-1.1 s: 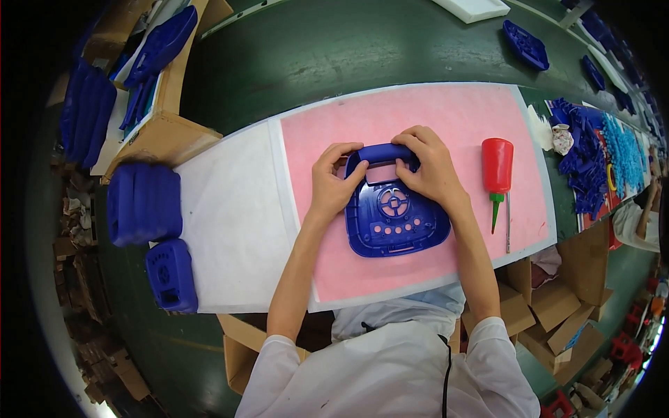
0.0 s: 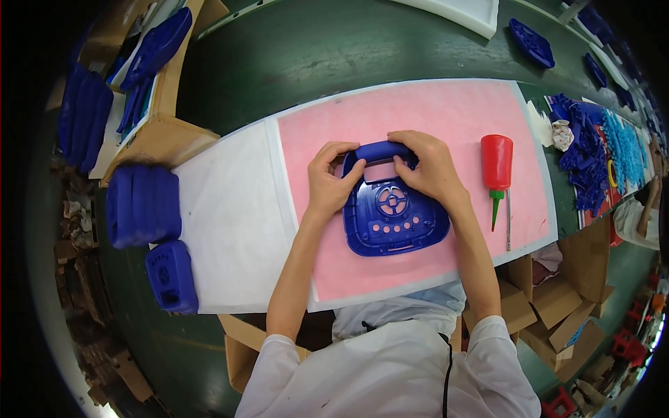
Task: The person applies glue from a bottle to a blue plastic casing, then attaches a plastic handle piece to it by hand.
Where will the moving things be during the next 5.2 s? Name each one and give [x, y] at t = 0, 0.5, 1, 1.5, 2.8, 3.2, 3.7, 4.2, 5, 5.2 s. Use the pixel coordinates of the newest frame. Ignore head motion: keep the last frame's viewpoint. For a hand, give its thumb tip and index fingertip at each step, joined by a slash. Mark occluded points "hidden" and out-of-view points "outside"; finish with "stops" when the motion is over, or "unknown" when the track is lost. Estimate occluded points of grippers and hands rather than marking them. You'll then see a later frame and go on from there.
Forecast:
blue plastic casing with handle: [393, 202] [396, 202] [395, 202] [393, 202] [384, 204] [366, 199] [343, 15] stops
blue plastic casing: [169, 276] [169, 276] [169, 276] [169, 276] [169, 276] [169, 276] [169, 276] [170, 270] [370, 232] [394, 182]
red glue bottle with green nozzle: [497, 167] [497, 167] [497, 167] [497, 167] [497, 167] [497, 167] [496, 172] [499, 169] [498, 129] [478, 112]
left hand: [363, 161]/[359, 145] [362, 160]/[358, 145] [363, 162]/[359, 148] [363, 161]/[360, 148] [359, 159]/[352, 135] [299, 148]/[301, 133] [181, 306]/[168, 289] [194, 306]/[180, 295] [357, 177]/[362, 176] [357, 114]/[360, 106]
right hand: [401, 156]/[394, 137] [399, 157]/[393, 138] [401, 156]/[395, 136] [400, 157]/[394, 138] [372, 194]/[372, 147] [396, 136]/[398, 124] [490, 129]/[508, 133] [482, 147]/[509, 145] [508, 104]/[463, 92] [488, 109]/[450, 79]

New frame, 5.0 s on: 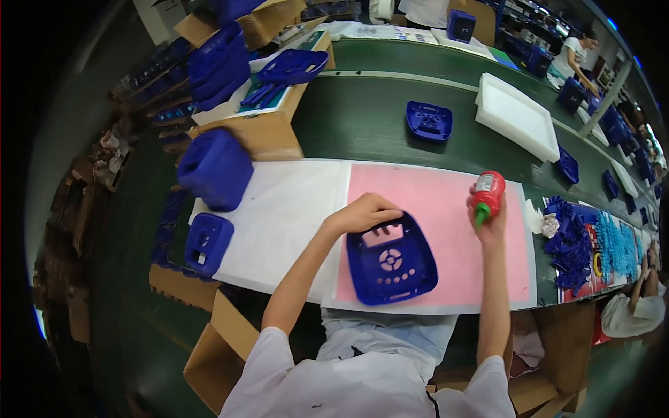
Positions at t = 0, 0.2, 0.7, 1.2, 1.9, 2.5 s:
blue plastic casing: [391, 259] [416, 231] [415, 223] stops
red glue bottle with green nozzle: [487, 194] [478, 184] [464, 182] [454, 179] [450, 183] [448, 182]
left hand: [397, 213]/[398, 217] [406, 178]/[409, 174] [385, 209]/[386, 195] [388, 213]/[391, 194] [388, 207]/[391, 190] [388, 205]/[391, 191]
right hand: [504, 192]/[476, 182] [490, 194]/[470, 173] [469, 200]/[466, 178] [454, 201]/[461, 185] [448, 193]/[458, 178] [445, 193]/[455, 177]

